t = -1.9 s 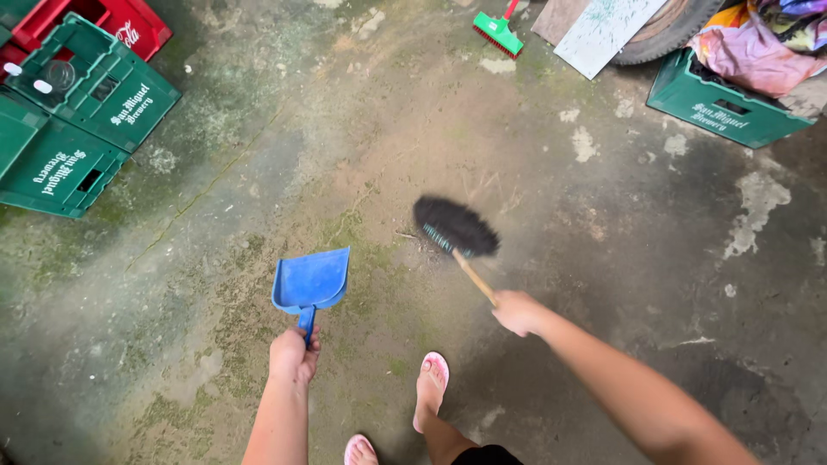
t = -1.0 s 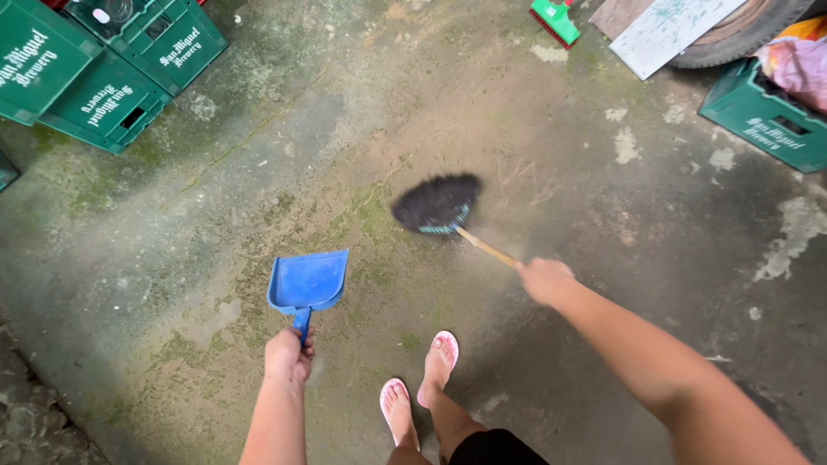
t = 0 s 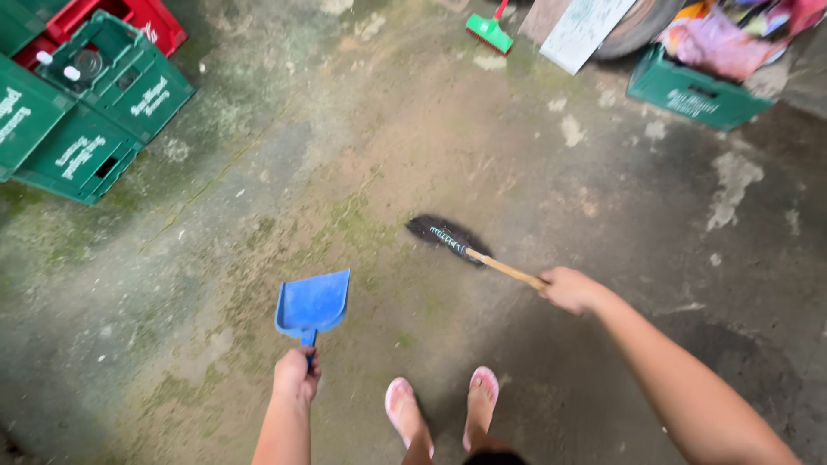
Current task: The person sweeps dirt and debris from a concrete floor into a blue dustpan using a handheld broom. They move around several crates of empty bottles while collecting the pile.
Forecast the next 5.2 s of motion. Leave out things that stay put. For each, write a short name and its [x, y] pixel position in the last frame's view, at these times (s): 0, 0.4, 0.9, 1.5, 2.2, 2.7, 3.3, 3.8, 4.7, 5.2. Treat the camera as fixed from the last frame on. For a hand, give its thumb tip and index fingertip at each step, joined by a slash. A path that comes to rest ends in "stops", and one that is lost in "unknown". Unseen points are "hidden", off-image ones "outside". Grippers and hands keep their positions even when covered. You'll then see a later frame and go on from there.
blue plastic dustpan: [313, 306] [372, 293] [413, 297] [426, 274] [432, 273] [438, 264] [441, 255] [434, 264] stops
black broom with bamboo handle: [473, 254] [534, 186] [523, 165] [496, 203] [494, 206] [494, 206] [497, 215] [512, 215] [499, 282] [515, 269]
left hand: [312, 349]/[314, 349] [365, 331]/[369, 335] [398, 317]/[388, 321] [414, 292]/[407, 293] [425, 288]/[420, 288] [434, 278]/[430, 281] [436, 267]/[432, 268] [429, 275]/[424, 276] stops
right hand: [543, 294]/[539, 291] [599, 255]/[599, 248] [538, 254]/[547, 239] [500, 274]/[505, 273] [492, 249]/[493, 243] [494, 247]/[495, 243] [499, 249]/[501, 246] [523, 246]/[523, 249] [531, 319]/[534, 315] [544, 304]/[545, 303]

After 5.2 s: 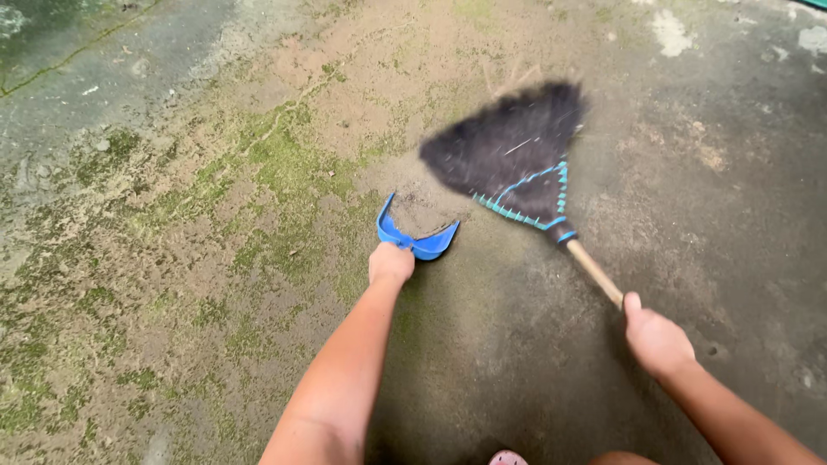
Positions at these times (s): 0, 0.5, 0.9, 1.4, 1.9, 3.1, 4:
blue plastic dustpan: [415, 235] [412, 235] [404, 242] [400, 239] [395, 243] [376, 249] [406, 242]
black broom with bamboo handle: [571, 244] [564, 206] [561, 250] [546, 258] [612, 267] [587, 224] [544, 235]
left hand: [407, 247]/[399, 253] [401, 252]/[396, 256] [396, 255]/[392, 256] [387, 257]/[383, 262] [381, 263]/[376, 266] [356, 271]/[355, 279] [395, 265]/[388, 266]
right hand: [634, 316]/[635, 314] [620, 276]/[625, 272] [651, 317]/[652, 309] [627, 322]/[627, 314] [675, 348]/[681, 343] [658, 306]/[663, 300] [608, 302]/[615, 296]

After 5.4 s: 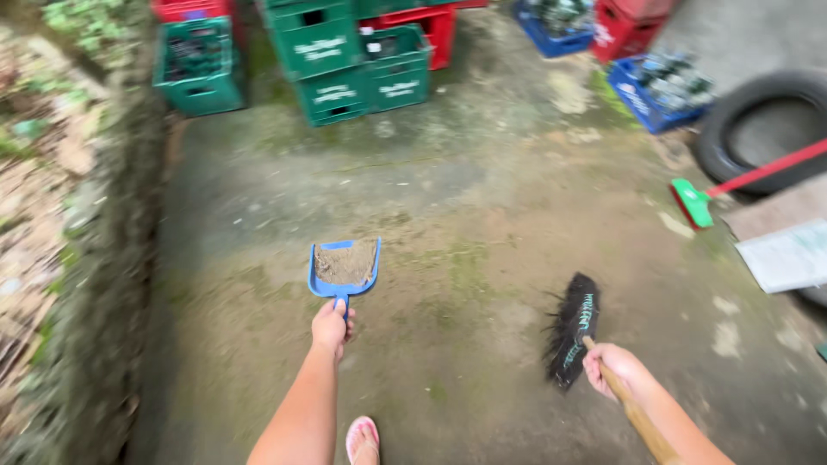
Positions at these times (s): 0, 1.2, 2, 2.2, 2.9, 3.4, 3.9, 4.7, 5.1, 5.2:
blue plastic dustpan: [344, 270] [60, 343] [12, 311] [8, 305] outside outside [15, 261] [129, 217] [205, 219] [227, 214]
black broom with bamboo handle: [588, 342] [332, 236] [243, 176] [216, 163] [181, 186] [177, 184] [178, 184] [276, 213] [406, 256] [405, 244]
left hand: [342, 302]/[348, 301] [86, 372]/[98, 365] [44, 328]/[56, 323] [39, 320]/[52, 314] [22, 293]/[26, 290] [12, 289]/[5, 289] [21, 267]/[25, 262] [128, 228]/[135, 226] [200, 230]/[206, 228] [221, 226]/[227, 226]
right hand: [584, 354]/[587, 357] [326, 225]/[327, 227] [235, 167]/[237, 172] [209, 155]/[213, 159] [204, 188]/[206, 191] [198, 195]/[201, 196] [200, 202]/[202, 203] [294, 235]/[296, 237] [389, 277]/[390, 280] [385, 273]/[386, 275]

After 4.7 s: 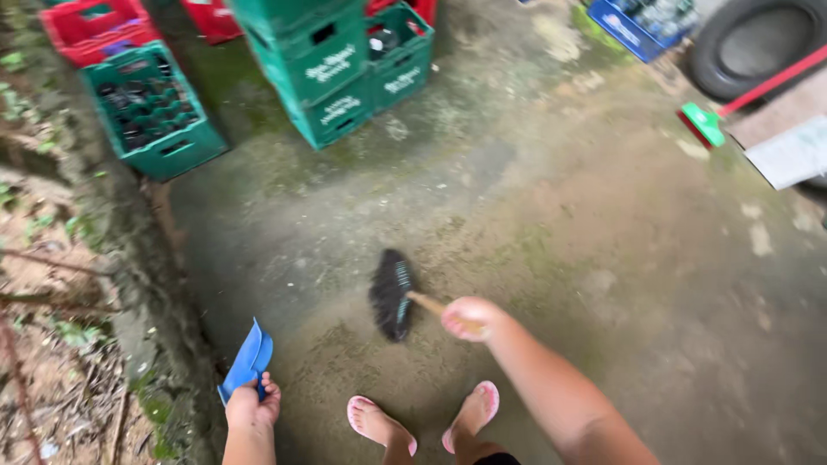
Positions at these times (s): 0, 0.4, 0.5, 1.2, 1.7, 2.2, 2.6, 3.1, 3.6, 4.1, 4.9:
blue plastic dustpan: [248, 362] [331, 329] [351, 314] [408, 262] [462, 235] [495, 225] [531, 224] [549, 244] [531, 259] [518, 267] [516, 258]
black broom with bamboo handle: [412, 296] [560, 292] [559, 283] [589, 299] [632, 283] [636, 303] [655, 257] [657, 291] [788, 300] [650, 321] [651, 256]
left hand: [255, 374]/[259, 368] [334, 343]/[337, 338] [354, 330]/[357, 326] [402, 284]/[405, 281] [457, 259]/[456, 261] [482, 253]/[482, 252] [515, 260]/[512, 251] [531, 276]/[527, 266] [515, 284]/[513, 279] [504, 292]/[501, 288] [503, 288]/[501, 284]
right hand: [444, 314]/[449, 316] [552, 319]/[556, 323] [554, 320]/[557, 322] [629, 338]/[634, 341] [648, 355]/[643, 348] [642, 346]/[644, 350] [660, 317]/[658, 319] [677, 336]/[668, 336] outside [640, 384]/[636, 376] [659, 312]/[654, 308]

